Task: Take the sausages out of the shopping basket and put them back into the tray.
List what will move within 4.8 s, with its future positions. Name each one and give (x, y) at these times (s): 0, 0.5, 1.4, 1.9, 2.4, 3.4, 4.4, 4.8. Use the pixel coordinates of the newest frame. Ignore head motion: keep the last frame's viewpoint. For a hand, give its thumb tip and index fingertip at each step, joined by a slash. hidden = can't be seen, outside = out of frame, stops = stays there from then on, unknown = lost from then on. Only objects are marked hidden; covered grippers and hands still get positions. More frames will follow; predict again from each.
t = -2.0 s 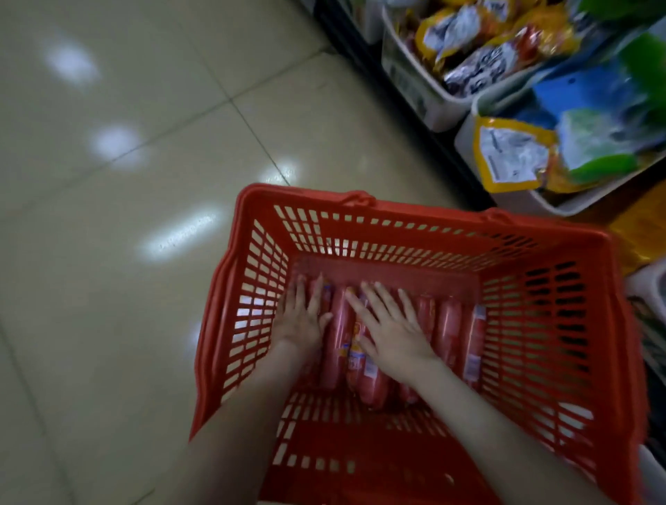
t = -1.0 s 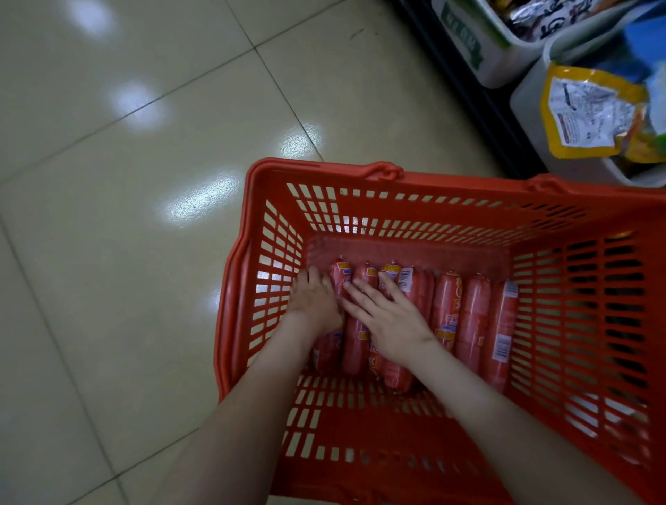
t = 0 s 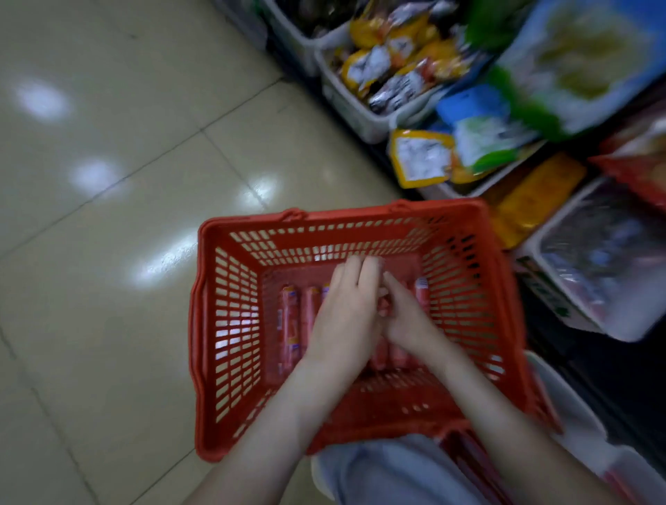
thin red sausage: (383, 302) hidden outside hidden hidden hidden hidden hidden
thick red sausage: (381, 313) (381, 313) (381, 313) (381, 313) (381, 313) (381, 313) outside outside
right hand: (367, 315)/(364, 279) outside outside outside outside (429, 365)/(420, 312) outside outside

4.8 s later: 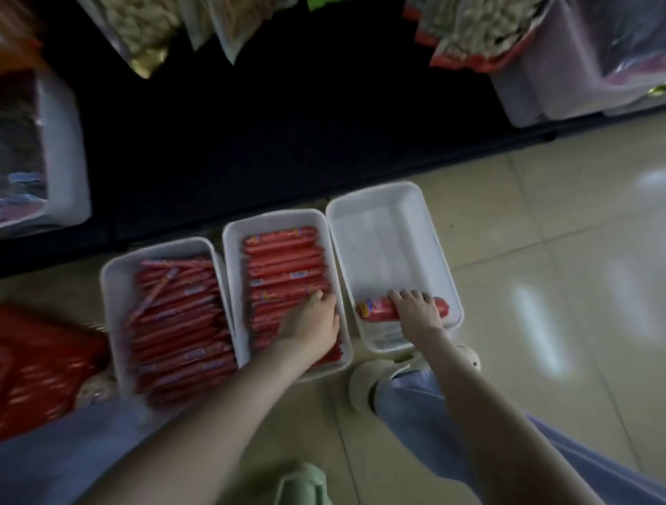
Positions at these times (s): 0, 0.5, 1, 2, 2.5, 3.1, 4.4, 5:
thick red sausage: (402, 309) (407, 315) (406, 321) (410, 309) (368, 297) (356, 294) stops
left hand: (336, 308)/(332, 299) (311, 303)/(310, 282) (266, 316)/(270, 289) (377, 315)/(363, 277) (353, 325)/(351, 276) (254, 259)/(242, 209) outside outside
right hand: (401, 314)/(390, 292) (408, 321)/(397, 295) (390, 324)/(381, 303) (396, 323)/(384, 298) (357, 315)/(376, 288) (273, 251)/(274, 210) outside outside

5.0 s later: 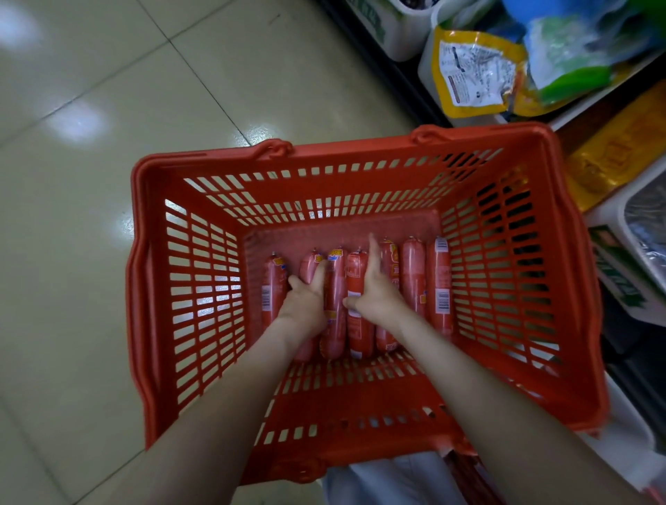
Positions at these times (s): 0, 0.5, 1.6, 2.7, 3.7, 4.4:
thick red sausage: (309, 304) (309, 304) (309, 304) (309, 304) (309, 304) (333, 293)
thick red sausage: (334, 303) (623, 361) outside outside hidden hidden
thick red sausage: (358, 304) outside outside outside stops
thick red sausage: (387, 295) (387, 295) (387, 295) (387, 295) (387, 295) (370, 289)
left hand: (325, 311)/(323, 256) (645, 365)/outside outside outside (469, 316)/(478, 228) (357, 303)/(353, 253)
right hand: (347, 298)/(373, 235) outside outside outside (604, 367)/(632, 277) (360, 300)/(370, 239)

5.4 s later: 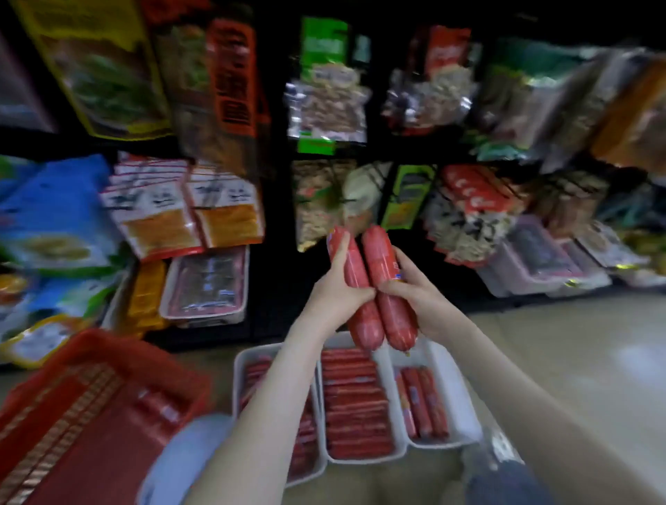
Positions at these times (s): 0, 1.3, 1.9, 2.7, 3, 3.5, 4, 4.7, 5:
thick red sausage: outside outside outside outside outside outside (113, 359) (390, 373) (377, 402)
thick red sausage: (355, 288) (406, 386) (413, 379) hidden hidden hidden hidden hidden hidden
thick red sausage: (389, 287) (417, 391) (425, 382) hidden hidden hidden hidden hidden hidden
thick red sausage: (160, 426) (160, 426) (160, 426) (160, 426) (161, 430) (138, 466) (135, 333) (455, 379) (426, 393)
left hand: (386, 298)/(357, 237) (405, 388)/(407, 364) (391, 374)/(382, 349) outside outside outside/(62, 500) (120, 356)/(67, 317) (410, 370)/(390, 327) (397, 393)/(377, 351)
right hand: (386, 296)/(383, 258) (409, 400)/(417, 379) (405, 381)/(402, 370) (34, 441)/(21, 396) (110, 449)/(87, 413) (127, 475)/(74, 476) (137, 363)/(108, 298) (454, 389)/(458, 346) (426, 402)/(432, 369)

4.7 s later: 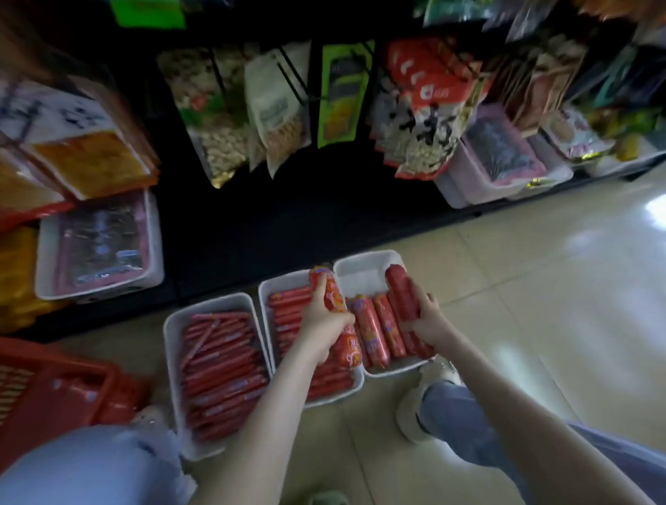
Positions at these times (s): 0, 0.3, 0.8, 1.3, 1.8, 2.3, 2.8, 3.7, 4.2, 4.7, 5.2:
thick red sausage: (336, 318) (332, 336) (354, 345) (368, 325) (357, 333) (360, 326) stops
thick red sausage: (409, 310) (384, 321) stops
thick red sausage: (81, 398) (81, 398) (81, 398) (81, 398) (81, 398) (81, 398) (81, 398) (20, 413) outside (135, 282) (423, 311)
left hand: (351, 320)/(327, 272) (347, 336)/(322, 294) (370, 353)/(354, 310) (372, 338)/(359, 304) (357, 345)/(347, 308) (360, 331)/(353, 297) (247, 294)/(234, 250) outside outside (114, 286)/(86, 230) (372, 324)/(372, 295)
right hand: (405, 328)/(409, 278) (382, 335)/(387, 299) (366, 333)/(370, 313) (394, 312)/(400, 288) (385, 332)/(396, 301) (367, 329)/(381, 298) (256, 289)/(257, 246) (26, 428)/outside (15, 432)/outside (134, 307)/(119, 226) (406, 313)/(421, 302)

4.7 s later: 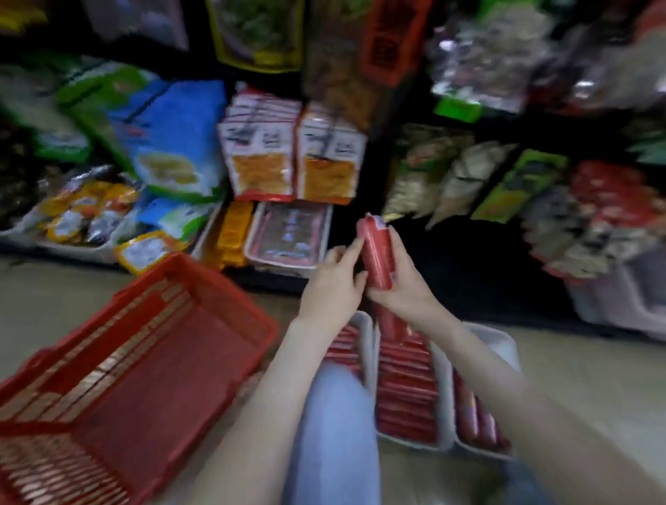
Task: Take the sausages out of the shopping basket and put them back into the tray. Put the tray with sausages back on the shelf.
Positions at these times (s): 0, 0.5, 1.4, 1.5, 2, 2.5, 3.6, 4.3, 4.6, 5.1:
white plastic tray: (487, 387) (487, 387) (487, 387) (487, 387) (487, 387) (487, 387) (484, 381) (503, 380) (537, 365) (528, 323)
thick red sausage: (466, 411) (466, 411) (466, 411) (466, 411) (466, 411) (466, 411) (465, 389) (479, 386) (513, 370) (506, 325)
thick red sausage: (486, 397) (486, 397) (486, 397) (486, 397) (486, 397) (486, 397) (487, 396) (501, 395) (536, 379) (525, 335)
thick red sausage: (382, 276) (537, 405) (500, 406) (502, 405) (505, 408) (505, 410) (508, 408) (525, 412) (563, 392) (549, 350)
left hand: (379, 274)/(377, 232) (494, 392)/(497, 366) (475, 406)/(472, 373) (475, 407)/(471, 375) (470, 406)/(454, 377) (467, 399)/(446, 370) (479, 400)/(456, 368) (495, 406)/(471, 374) (536, 386)/(508, 352) (526, 333)/(508, 312)
right hand: (380, 293)/(392, 237) (530, 397)/(545, 393) (499, 392)/(513, 379) (501, 392)/(523, 379) (511, 401)/(527, 390) (515, 403)/(521, 386) (494, 399)/(524, 403) (510, 404)/(542, 408) (543, 383)/(578, 386) (528, 338)/(554, 342)

